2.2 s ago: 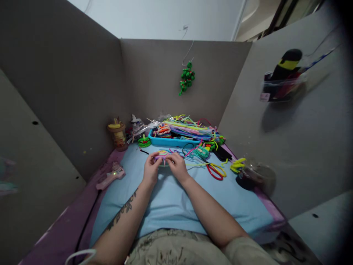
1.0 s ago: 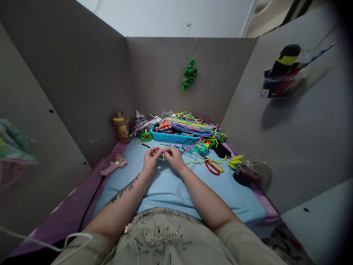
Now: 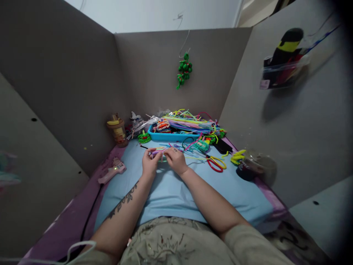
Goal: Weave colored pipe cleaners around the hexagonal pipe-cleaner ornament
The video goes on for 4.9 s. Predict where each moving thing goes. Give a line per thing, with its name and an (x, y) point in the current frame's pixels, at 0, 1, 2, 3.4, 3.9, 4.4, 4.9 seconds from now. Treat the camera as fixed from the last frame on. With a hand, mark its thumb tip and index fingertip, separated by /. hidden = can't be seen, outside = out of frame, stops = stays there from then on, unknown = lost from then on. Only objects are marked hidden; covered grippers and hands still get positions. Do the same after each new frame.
pale yellow-green pipe cleaner: (191, 156) hidden (194, 162) (191, 160) (171, 145) (169, 138) (168, 138)
left hand: (162, 152)/(155, 149) (161, 152)/(155, 146) (160, 152)/(158, 147) (158, 151)/(156, 149) (150, 149)/(148, 145) (152, 150)/(151, 146) (155, 151)/(153, 147)
right hand: (165, 154)/(163, 154) (170, 150)/(170, 151) (167, 151)/(167, 154) (167, 154)/(160, 151) (183, 144)/(180, 145) (180, 141)/(179, 141) (168, 150)/(169, 149)

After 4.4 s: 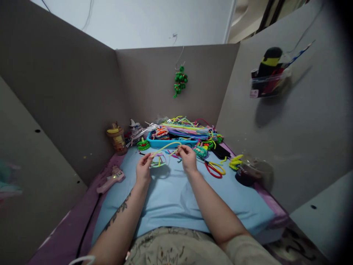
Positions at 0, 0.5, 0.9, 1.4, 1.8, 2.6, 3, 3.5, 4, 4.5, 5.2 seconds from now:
multicolored hexagonal pipe-cleaner ornament: (158, 159) (159, 160) (160, 160) (164, 157) (174, 150) (160, 154) (161, 155) (161, 155) (158, 156) (158, 156) (161, 157)
pale yellow-green pipe cleaner: (168, 145) (167, 145) (166, 144) (170, 144) (153, 157) (148, 177) (154, 181) (157, 179) (157, 181) (159, 184) (177, 143)
left hand: (152, 157)/(150, 154) (155, 158)/(153, 154) (154, 158)/(158, 154) (158, 161)/(159, 160) (138, 157)/(141, 157) (160, 159)/(154, 156) (162, 161)/(158, 156) stops
right hand: (178, 148)/(178, 148) (167, 157)/(169, 156) (165, 160)/(165, 159) (169, 153)/(172, 156) (180, 147)/(184, 151) (166, 158)/(167, 160) (166, 156)/(166, 160) (167, 156)/(167, 157) (165, 158)/(164, 158) (165, 157)/(165, 158) (166, 158)/(167, 160)

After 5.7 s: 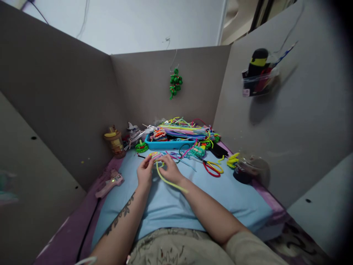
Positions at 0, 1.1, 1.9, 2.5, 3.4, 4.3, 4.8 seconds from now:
pale yellow-green pipe cleaner: (168, 182) (174, 154) (178, 152) (176, 151) (171, 149) (164, 149) (160, 143)
left hand: (154, 159)/(152, 155) (159, 162)/(157, 157) (160, 161)/(155, 155) (157, 161)/(154, 157) (160, 162)/(151, 154) (165, 167)/(155, 153) (162, 167)/(152, 154)
right hand: (161, 167)/(157, 161) (164, 157)/(165, 160) (167, 154)/(169, 158) (167, 155)/(168, 159) (162, 162)/(161, 163) (162, 163)/(161, 166) (160, 167)/(159, 161)

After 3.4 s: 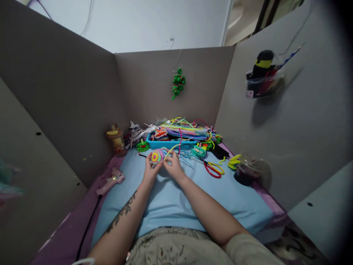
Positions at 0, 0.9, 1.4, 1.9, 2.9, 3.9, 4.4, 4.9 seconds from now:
multicolored hexagonal pipe-cleaner ornament: (158, 156) (158, 160) (157, 161) (158, 161) (162, 163) (159, 156) (160, 156) (157, 156)
pale yellow-green pipe cleaner: (172, 149) (166, 148) (161, 143) (171, 142) (177, 152) (176, 149) (176, 150) (172, 153)
right hand: (163, 162)/(162, 163) (163, 162)/(163, 165) (161, 166)/(160, 160) (164, 163)/(162, 157) (167, 158)/(170, 159) (165, 158)/(169, 158) stops

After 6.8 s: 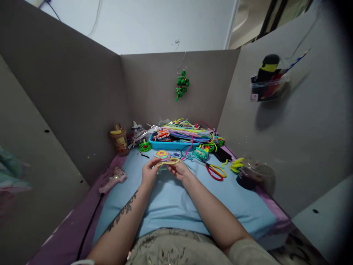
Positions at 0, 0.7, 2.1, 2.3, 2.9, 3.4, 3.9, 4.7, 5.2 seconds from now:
pale yellow-green pipe cleaner: (171, 162) (172, 161) (163, 164) (164, 165) (170, 170) (174, 163) (174, 164) (175, 149) (179, 156)
left hand: (161, 163)/(160, 160) (163, 163)/(162, 163) (161, 161)/(158, 159) (163, 162)/(157, 158) (161, 162)/(154, 159) stops

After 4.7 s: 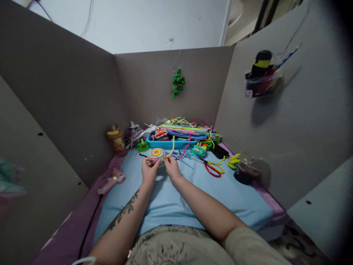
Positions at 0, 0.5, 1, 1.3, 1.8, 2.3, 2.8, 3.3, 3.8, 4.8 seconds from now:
multicolored hexagonal pipe-cleaner ornament: (157, 155) (156, 155) (157, 155) (158, 155) (159, 155) (159, 155) (158, 155) (160, 156) (161, 162) (160, 162)
pale yellow-green pipe cleaner: (173, 148) (177, 154) (173, 149) (173, 151) (170, 154) (172, 144) (170, 149) (171, 149) (164, 152) (164, 154)
left hand: (161, 160)/(152, 161) (158, 159)/(151, 161) (160, 160)/(152, 161) (161, 160)/(153, 161) (162, 161)/(154, 161) (162, 162)/(154, 161) (160, 161)/(153, 162) (158, 160)/(153, 158) (161, 164)/(161, 164) (161, 163)/(161, 159)
right hand: (163, 157)/(163, 159) (160, 161)/(163, 158) (165, 157)/(166, 157) (164, 157)/(166, 161) (165, 158)/(168, 161) (168, 156)/(171, 159) (166, 156)/(169, 161) (165, 158)/(163, 160) (166, 160)/(163, 161) (165, 161)/(162, 163)

